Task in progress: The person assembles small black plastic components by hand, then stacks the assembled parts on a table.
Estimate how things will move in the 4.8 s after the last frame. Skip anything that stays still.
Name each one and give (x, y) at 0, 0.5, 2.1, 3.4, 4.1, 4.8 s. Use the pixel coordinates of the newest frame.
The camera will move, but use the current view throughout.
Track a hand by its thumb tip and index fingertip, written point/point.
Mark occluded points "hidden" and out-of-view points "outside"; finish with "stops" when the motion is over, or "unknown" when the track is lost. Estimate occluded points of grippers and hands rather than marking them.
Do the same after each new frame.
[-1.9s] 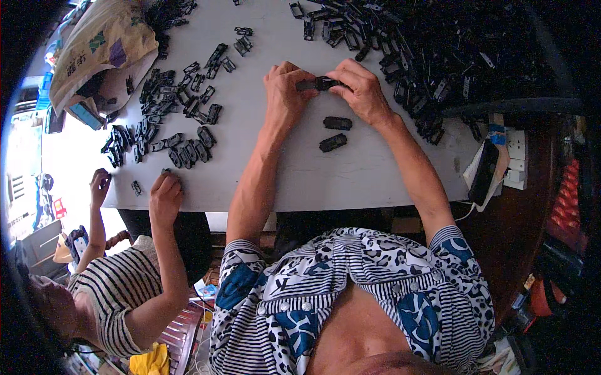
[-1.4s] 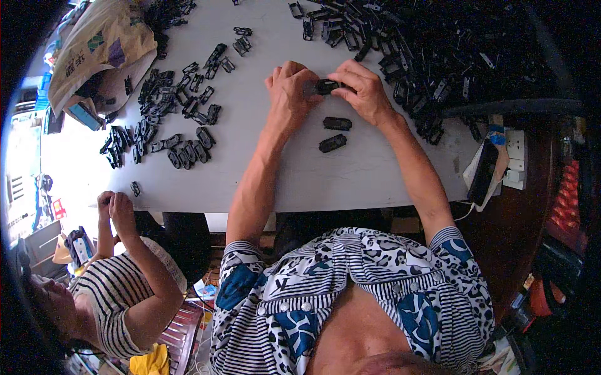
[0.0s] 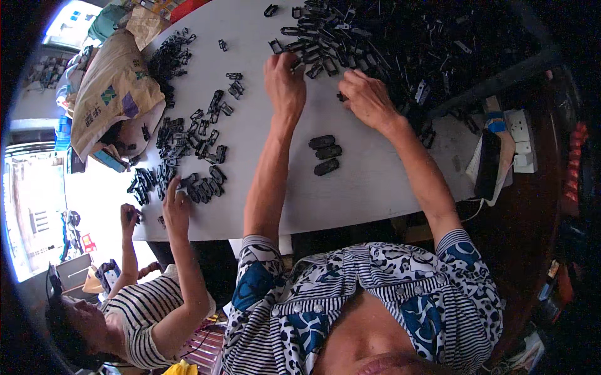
black plastic buckle: (342, 96) (333, 98) (324, 126) stops
black plastic buckle: hidden hidden (331, 76) (316, 104) (328, 113) (328, 113)
small black plastic insert: (295, 66) (314, 108) hidden hidden hidden hidden
small black plastic insert: hidden hidden (312, 84) (307, 104) hidden hidden
small black plastic insert: hidden hidden hidden (291, 59) (293, 61) (295, 76)
left hand: (302, 66)/(294, 56) (313, 119)/(308, 104) (305, 78)/(312, 75) (313, 111)/(311, 96) (283, 73)/(291, 52) (298, 80)/(293, 70)
right hand: (349, 99)/(348, 89) (340, 102)/(333, 89) (343, 74)/(341, 72) (332, 103)/(331, 100) (327, 55)/(320, 50) (301, 68)/(302, 75)

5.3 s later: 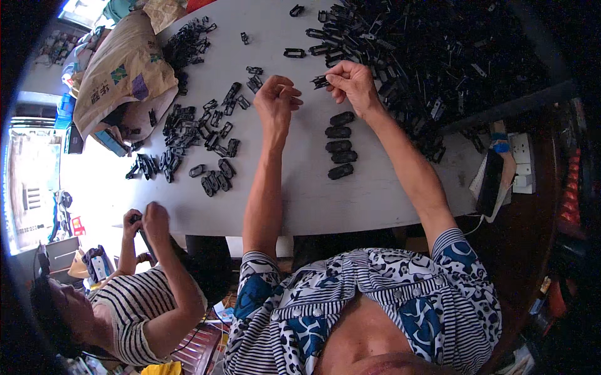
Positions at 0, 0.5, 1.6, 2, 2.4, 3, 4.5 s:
black plastic buckle: hidden hidden (342, 78) (345, 88) (336, 88) (325, 101) (336, 115)
small black plastic insert: (285, 91) (305, 89) hidden hidden (323, 98) hidden hidden
small black plastic insert: (320, 82) (322, 77) hidden hidden (305, 81) (305, 81) (320, 90)
left hand: (294, 84)/(293, 82) (301, 87)/(297, 86) (327, 93)/(323, 81) (326, 99)/(325, 91) (321, 107)/(316, 92) (323, 108)/(317, 94) (317, 82)/(308, 85)
right hand: (326, 75)/(326, 77) (326, 81)/(324, 74) (342, 83)/(338, 68) (354, 88)/(352, 81) (340, 94)/(336, 80) (335, 101)/(330, 93) (338, 77)/(327, 65)

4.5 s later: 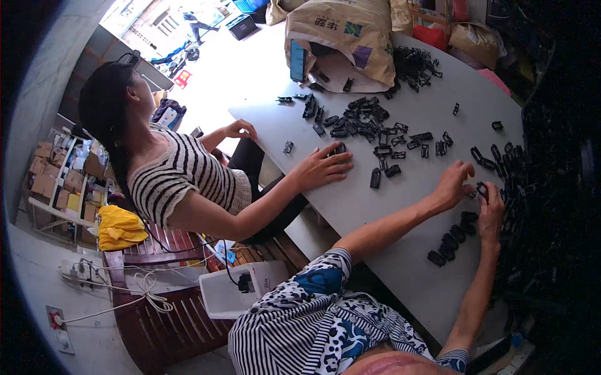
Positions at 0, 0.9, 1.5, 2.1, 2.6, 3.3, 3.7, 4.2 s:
black plastic buckle: (483, 190) (483, 196) (483, 207) stops
black plastic buckle: hidden (477, 154) (477, 154) (469, 155) (487, 185) (490, 196) (489, 190) (490, 191)
small black plastic insert: hidden hidden hidden (441, 144) (451, 159) (473, 173) (476, 175) (475, 185)
left hand: (474, 187)/(467, 183) (461, 197)/(467, 186) (460, 194)/(467, 186) (440, 149)/(436, 140) (443, 158)/(451, 145) (472, 179)/(480, 170) (474, 178)/(481, 168) (475, 178)/(475, 173)
right hand: (484, 196)/(487, 182) (474, 203)/(477, 190) (473, 207)/(478, 203) (473, 156)/(471, 153) (482, 190)/(485, 173) (491, 199)/(493, 195) (484, 193)/(490, 184) (483, 191)/(489, 182)

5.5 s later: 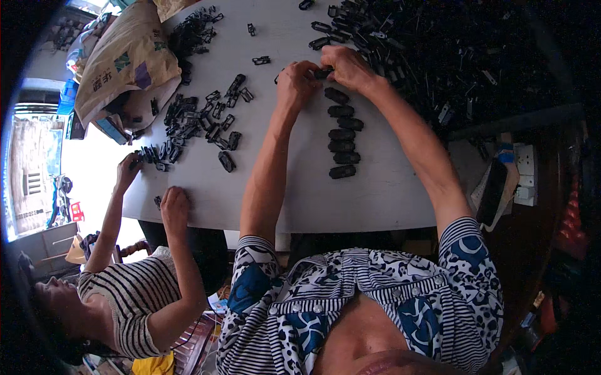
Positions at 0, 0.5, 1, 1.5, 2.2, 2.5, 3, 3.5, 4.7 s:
black plastic buckle: (343, 172) (343, 172) (343, 172) (343, 172) (323, 158) (303, 160) (282, 163) (214, 176) hidden
black plastic buckle: (347, 158) (347, 158) (347, 158) (347, 158) (322, 148) (307, 153) (289, 164) (219, 175) hidden
black plastic buckle: (342, 146) (342, 146) (342, 146) (342, 146) (324, 142) (311, 146) (294, 157) (226, 171) hidden
black plastic buckle: (342, 134) (342, 134) (342, 134) (342, 134) (327, 135) (316, 141) (302, 150) (235, 168) hidden
black plastic buckle: (350, 123) (350, 123) (350, 123) (350, 123) (336, 130) (326, 139) (311, 147) (242, 166) hidden
black plastic buckle: (341, 111) (341, 111) (341, 111) (341, 111) (333, 120) (326, 127) (313, 145) hidden hidden
black plastic buckle: (336, 96) (336, 96) (336, 96) (336, 96) (332, 111) (328, 118) hidden hidden hidden
black plastic buckle: (323, 72) (315, 75) (333, 72) (332, 72) (331, 92) (333, 97) (336, 104) (268, 127) hidden
small black plastic insert: (273, 78) (273, 78) (273, 78) (273, 78) (273, 78) (273, 78) (273, 78) (273, 78) (290, 71)
left hand: (317, 82)/(316, 70) (315, 79)/(309, 69) (301, 109)/(299, 94) (331, 172)/(329, 151) (318, 162)/(324, 147) (311, 163)/(308, 147) (327, 173)/(312, 145) (245, 177)/(230, 163) (294, 78)/(289, 68)
right hand: (329, 71)/(325, 63) (323, 72)/(320, 65) (334, 76)/(331, 64) (329, 78)/(330, 68) (333, 94)/(328, 84) (335, 101)/(334, 91) (333, 153)/(313, 125) (258, 169)/(239, 147) (325, 42)/(325, 41)

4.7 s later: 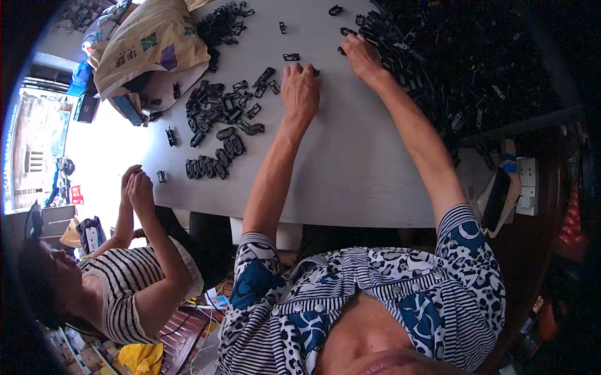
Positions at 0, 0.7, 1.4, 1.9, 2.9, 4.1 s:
black plastic buckle: (343, 50) (356, 112) (337, 133) (338, 140) (345, 142) (345, 142)
small black plastic insert: (315, 71) (336, 128) hidden hidden hidden hidden
small black plastic insert: (291, 57) (291, 57) (291, 57) (291, 57) (327, 106) (328, 114)
left hand: (314, 80)/(310, 70) (327, 132)/(326, 118) (332, 148)/(332, 127) (292, 85)/(300, 66) (318, 112)/(325, 103) (329, 119)/(325, 106)
right hand: (347, 49)/(346, 48) (353, 118)/(356, 106) (348, 129)/(349, 129) (342, 126)/(348, 120) (374, 94)/(368, 85) (372, 104)/(377, 93)

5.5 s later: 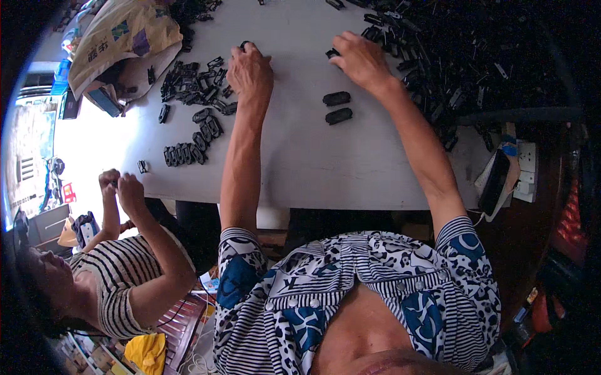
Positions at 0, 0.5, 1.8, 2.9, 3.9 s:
black plastic buckle: (333, 53) (352, 67) (327, 69) (329, 73) (332, 94)
small black plastic insert: (244, 46) (314, 60) (315, 72) hidden hidden
small black plastic insert: hidden (242, 49) (242, 49) (242, 49) (288, 52)
left hand: (266, 58)/(254, 53) (313, 61)/(318, 49) (318, 81)/(313, 66) (321, 85)/(321, 66) (281, 59)/(280, 50)
right hand: (334, 58)/(340, 50) (350, 71)/(349, 56) (333, 72)/(328, 59) (341, 73)/(335, 65) (365, 51)/(365, 40)

